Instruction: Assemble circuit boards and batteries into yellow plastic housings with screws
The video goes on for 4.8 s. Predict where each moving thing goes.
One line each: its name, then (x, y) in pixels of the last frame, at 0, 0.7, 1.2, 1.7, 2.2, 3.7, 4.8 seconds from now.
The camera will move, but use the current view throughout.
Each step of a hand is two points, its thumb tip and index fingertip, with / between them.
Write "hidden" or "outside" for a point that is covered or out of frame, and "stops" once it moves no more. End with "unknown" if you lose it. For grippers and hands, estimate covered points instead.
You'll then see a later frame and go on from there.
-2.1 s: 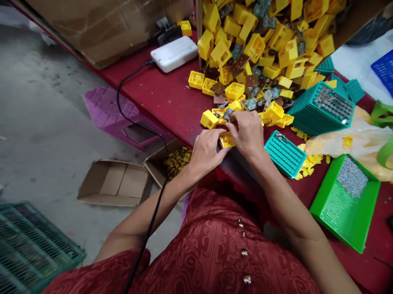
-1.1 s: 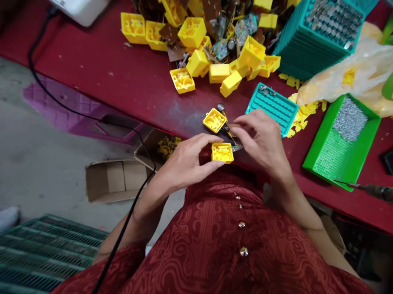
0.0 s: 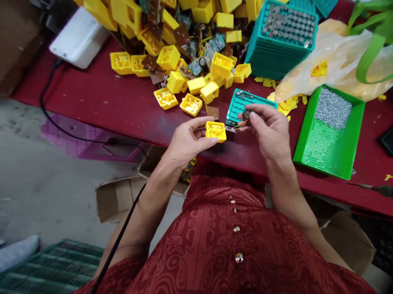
yellow plastic housing: (216, 131) (239, 141) (235, 150) (234, 146) (232, 143) (236, 147) (237, 147)
small grey circuit board with wired buzzer: (231, 127) (248, 144) (244, 151) (247, 151) (237, 128) (249, 135) (247, 135)
left hand: (223, 141)/(215, 120) (244, 134)/(237, 132) (241, 148)/(236, 144) (235, 142)/(237, 144) (232, 138)/(242, 140) (238, 135)/(240, 144) (239, 138)/(243, 142)
right hand: (245, 112)/(244, 108) (268, 133)/(266, 126) (263, 147)/(258, 143) (262, 138)/(259, 137) (256, 126)/(259, 126) (244, 147)/(237, 145) (245, 148)/(241, 152)

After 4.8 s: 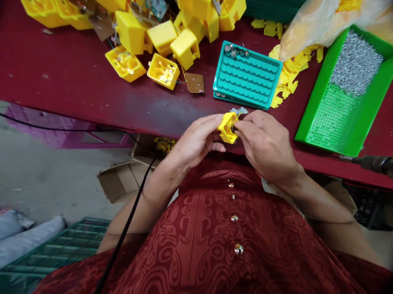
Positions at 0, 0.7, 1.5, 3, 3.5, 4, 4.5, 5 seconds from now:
yellow plastic housing: (228, 127) (232, 129) (222, 124) (208, 129) (212, 135) (221, 135) (222, 134) (226, 133)
small grey circuit board with wired buzzer: (239, 111) (243, 113) (242, 108) (216, 123) (210, 149) (219, 144) (223, 136) (228, 135)
left hand: (230, 116)/(235, 121) (232, 117)/(242, 123) (243, 127)/(233, 114) (207, 136)/(216, 114) (220, 136)/(221, 116) (223, 143)/(229, 118) (236, 146)/(233, 115) (236, 142)/(233, 114)
right hand: (237, 129)/(234, 133) (240, 130)/(236, 137) (263, 121)/(256, 119) (219, 129)/(219, 124) (218, 150)/(213, 152) (227, 141)/(223, 142) (229, 132)/(220, 134) (236, 131)/(227, 130)

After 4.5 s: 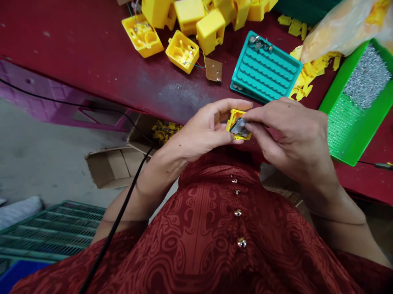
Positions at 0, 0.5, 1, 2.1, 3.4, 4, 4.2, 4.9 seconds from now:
yellow plastic housing: (239, 125) (242, 125) (243, 123) (245, 123) (250, 117) (257, 116) (261, 115) (262, 117)
small grey circuit board with wired buzzer: (240, 127) (245, 126) (247, 127) (249, 127) (257, 120) (261, 121) (268, 119) (264, 119)
left hand: (253, 138)/(251, 108) (253, 135)/(251, 107) (249, 137)/(251, 107) (253, 135)/(258, 103) (253, 128)/(258, 95) (256, 111)/(262, 93) (260, 111)/(266, 92) (269, 129)/(274, 92)
right hand: (248, 124)/(237, 125) (254, 123)/(245, 121) (259, 123)/(250, 123) (257, 123)/(247, 124) (268, 117)/(268, 121) (273, 121)/(268, 124) (278, 121)/(280, 122) (277, 118)/(272, 120)

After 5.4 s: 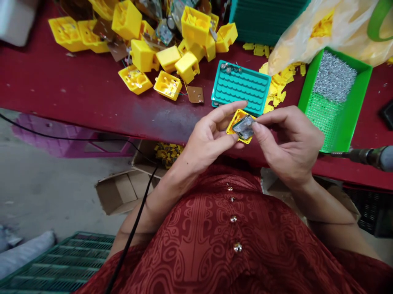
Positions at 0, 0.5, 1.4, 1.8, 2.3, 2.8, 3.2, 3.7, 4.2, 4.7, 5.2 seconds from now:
yellow plastic housing: (241, 126) (244, 127) (248, 124) (251, 123) (248, 125) (249, 124) (252, 127) (258, 130) (261, 131) (266, 126) (265, 124)
small grey circuit board with wired buzzer: (244, 127) (248, 129) (252, 127) (254, 126) (253, 126) (257, 121) (256, 133) (256, 141) (263, 131) (270, 127) (271, 126)
left hand: (251, 136)/(248, 103) (250, 140)/(254, 103) (257, 133)/(257, 101) (260, 134)/(258, 100) (247, 136)/(258, 103) (254, 132)/(254, 104) (252, 116)/(251, 115) (270, 136)/(259, 118) (267, 142)/(265, 116) (275, 136)/(271, 106) (268, 136)/(272, 101)
right hand: (256, 124)/(253, 128) (258, 125)/(256, 128) (261, 124)/(261, 127) (263, 120)/(263, 126) (262, 123)/(261, 127) (269, 121)/(266, 115) (260, 138)/(253, 138) (265, 144)/(255, 143) (272, 128)/(265, 128) (279, 124)/(273, 124) (283, 122)/(273, 122)

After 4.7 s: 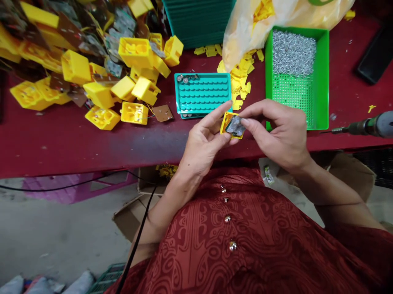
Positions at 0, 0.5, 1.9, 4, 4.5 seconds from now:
yellow plastic housing: (233, 125) (231, 123) (228, 131) (239, 132) (246, 130)
small grey circuit board with wired buzzer: (235, 126) (234, 124) (229, 131) (240, 132) (247, 130)
grey electric screwdriver: (376, 126) (376, 126) (376, 126) hidden outside
left hand: (242, 133)/(233, 103) (237, 134)/(232, 98) (232, 128)/(228, 113) (251, 131)/(242, 117) (260, 131)/(245, 119)
right hand: (242, 120)/(236, 122) (243, 117)/(235, 121) (237, 129)/(232, 127) unknown

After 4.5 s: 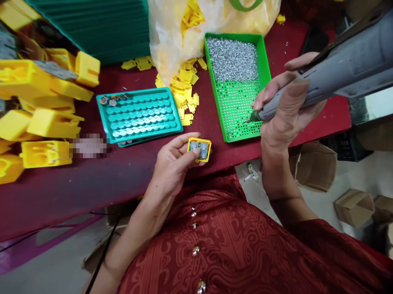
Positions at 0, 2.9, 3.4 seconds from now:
yellow plastic housing: (199, 149) (220, 153) (193, 149)
small grey circuit board with wired buzzer: (200, 149) (221, 151) (193, 149)
left hand: (210, 151)/(199, 136) (227, 159)/(228, 140) (188, 145)/(193, 132)

